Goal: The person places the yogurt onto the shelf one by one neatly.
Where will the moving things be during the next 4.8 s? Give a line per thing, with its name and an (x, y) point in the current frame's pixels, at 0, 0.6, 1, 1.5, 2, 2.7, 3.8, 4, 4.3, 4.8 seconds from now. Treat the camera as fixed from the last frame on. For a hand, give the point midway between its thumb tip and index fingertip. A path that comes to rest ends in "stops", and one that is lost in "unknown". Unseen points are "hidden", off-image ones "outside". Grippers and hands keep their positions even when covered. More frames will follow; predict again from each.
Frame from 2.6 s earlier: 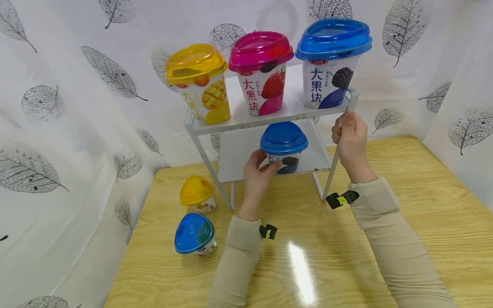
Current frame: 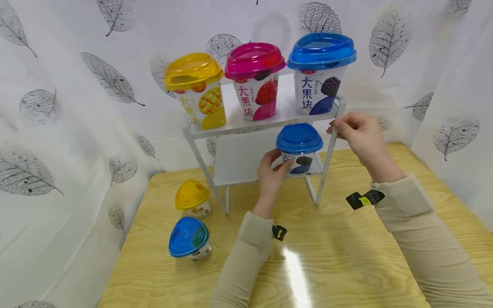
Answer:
blue-lidded blackberry yogurt cup: (299, 148) (306, 146) stops
left hand: (286, 154) (294, 152) (297, 151) (293, 153) (283, 167) (264, 191) (197, 218) (189, 222) (190, 225) (193, 225)

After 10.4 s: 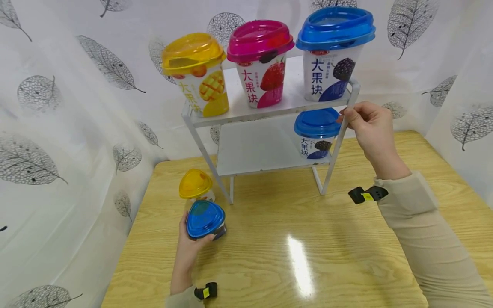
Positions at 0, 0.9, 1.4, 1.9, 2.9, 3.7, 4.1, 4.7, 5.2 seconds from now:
blue-lidded blackberry yogurt cup: (206, 222) (209, 221) (216, 214) (228, 204) (246, 175) (253, 152) (258, 145) (270, 141) (271, 140)
left hand: (199, 223) (208, 217) (216, 213) (228, 203) (244, 176) (249, 156) (254, 151) (265, 143) (266, 142)

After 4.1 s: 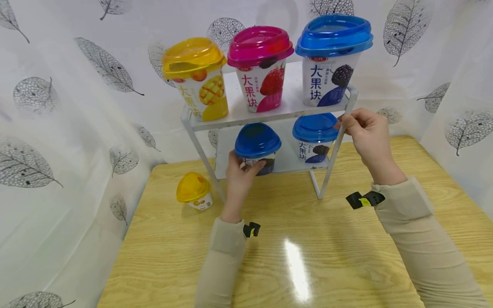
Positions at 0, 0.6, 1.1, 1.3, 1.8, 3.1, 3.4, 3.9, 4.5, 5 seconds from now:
blue-lidded blackberry yogurt cup: (257, 149) (268, 144) (270, 144) stops
left hand: (252, 154) (263, 146) (265, 146) (264, 148) (264, 149) (247, 178) (236, 184) (208, 178) (196, 178) (196, 184)

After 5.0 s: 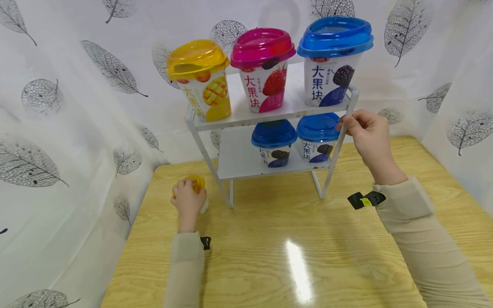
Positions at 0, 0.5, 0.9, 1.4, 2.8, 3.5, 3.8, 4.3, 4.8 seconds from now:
yellow-lidded mango yogurt cup: (192, 194) (192, 195) (192, 196) (195, 200) (198, 207) (202, 211) stops
left hand: (198, 184) (195, 185) (193, 179) (199, 182) (200, 191) (208, 196) stops

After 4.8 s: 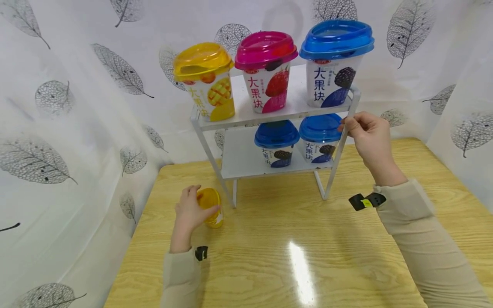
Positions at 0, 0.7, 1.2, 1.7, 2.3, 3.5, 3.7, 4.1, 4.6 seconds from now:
yellow-lidded mango yogurt cup: (206, 207) (205, 208) (205, 207) (204, 207) (200, 201) (227, 175) (233, 172) (237, 164) (236, 156)
left hand: (209, 196) (196, 209) (199, 214) (206, 214) (203, 207) (229, 182) (234, 177) (238, 168) (237, 165)

